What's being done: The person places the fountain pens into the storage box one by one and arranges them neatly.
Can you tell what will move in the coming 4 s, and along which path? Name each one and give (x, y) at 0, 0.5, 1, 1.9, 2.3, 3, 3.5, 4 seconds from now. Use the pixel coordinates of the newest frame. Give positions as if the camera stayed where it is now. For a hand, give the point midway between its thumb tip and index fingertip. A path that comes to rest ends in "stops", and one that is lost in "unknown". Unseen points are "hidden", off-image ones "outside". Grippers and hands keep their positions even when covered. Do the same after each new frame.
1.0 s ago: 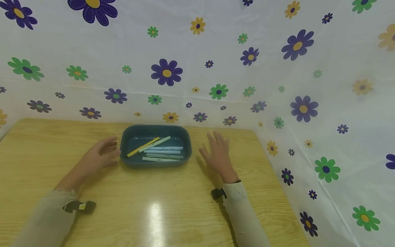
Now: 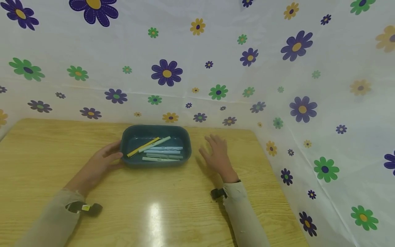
right hand: (203, 142) (203, 142) (201, 138) (188, 136) (184, 135) (181, 135) (176, 135) (171, 136)

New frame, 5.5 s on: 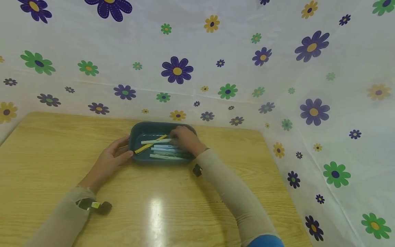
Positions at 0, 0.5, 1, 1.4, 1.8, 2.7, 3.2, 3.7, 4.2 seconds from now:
pale green pen: (159, 141) (157, 138) (156, 139) (155, 137) (159, 133) (175, 129) (185, 129) (193, 130) (202, 130)
right hand: (172, 139) (171, 136) (169, 137) (169, 135) (173, 132) (189, 128) (196, 128) (204, 130) (213, 130)

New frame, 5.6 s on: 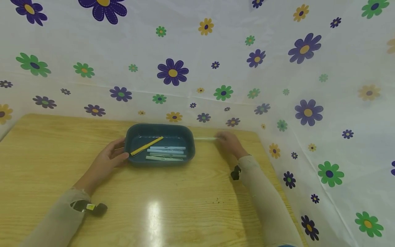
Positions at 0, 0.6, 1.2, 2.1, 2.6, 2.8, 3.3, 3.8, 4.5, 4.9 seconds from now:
right hand: (216, 138) (216, 141) (216, 140) (213, 131) (206, 131) (204, 132) (196, 136) (192, 139) (184, 140) (180, 141)

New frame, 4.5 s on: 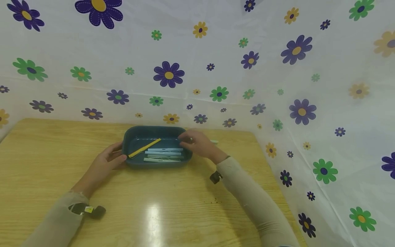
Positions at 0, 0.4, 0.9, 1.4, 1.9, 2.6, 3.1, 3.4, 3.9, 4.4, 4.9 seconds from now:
yellow pen: (144, 148) (144, 148) (144, 148) (144, 148) (144, 149) (146, 148) (146, 148) (145, 147) (145, 148) (151, 141) (157, 140)
right hand: (181, 141) (177, 142) (172, 142) (164, 140) (160, 141) (162, 143) (164, 144) (163, 143) (163, 142) (169, 138) (175, 137)

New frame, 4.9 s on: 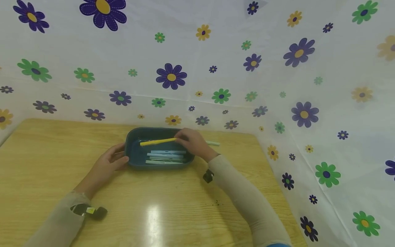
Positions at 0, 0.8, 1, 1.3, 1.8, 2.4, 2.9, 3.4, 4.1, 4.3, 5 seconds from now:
yellow pen: (159, 141) (172, 139) (175, 137) (180, 136) (187, 137) (194, 136) (200, 135) (203, 135) (207, 143) stops
right hand: (177, 139) (189, 137) (192, 137) (197, 137) (203, 137) (209, 137) (214, 136) (216, 137) (216, 144) (216, 145) (218, 147)

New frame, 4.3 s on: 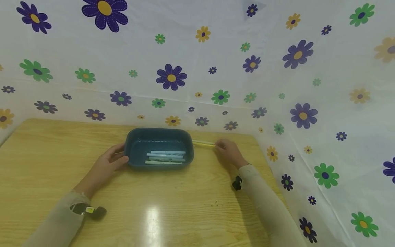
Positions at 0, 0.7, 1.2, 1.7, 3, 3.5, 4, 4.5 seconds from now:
right hand: (216, 145) (217, 147) (218, 147) (220, 146) (201, 142) (192, 143) (184, 142) (176, 148)

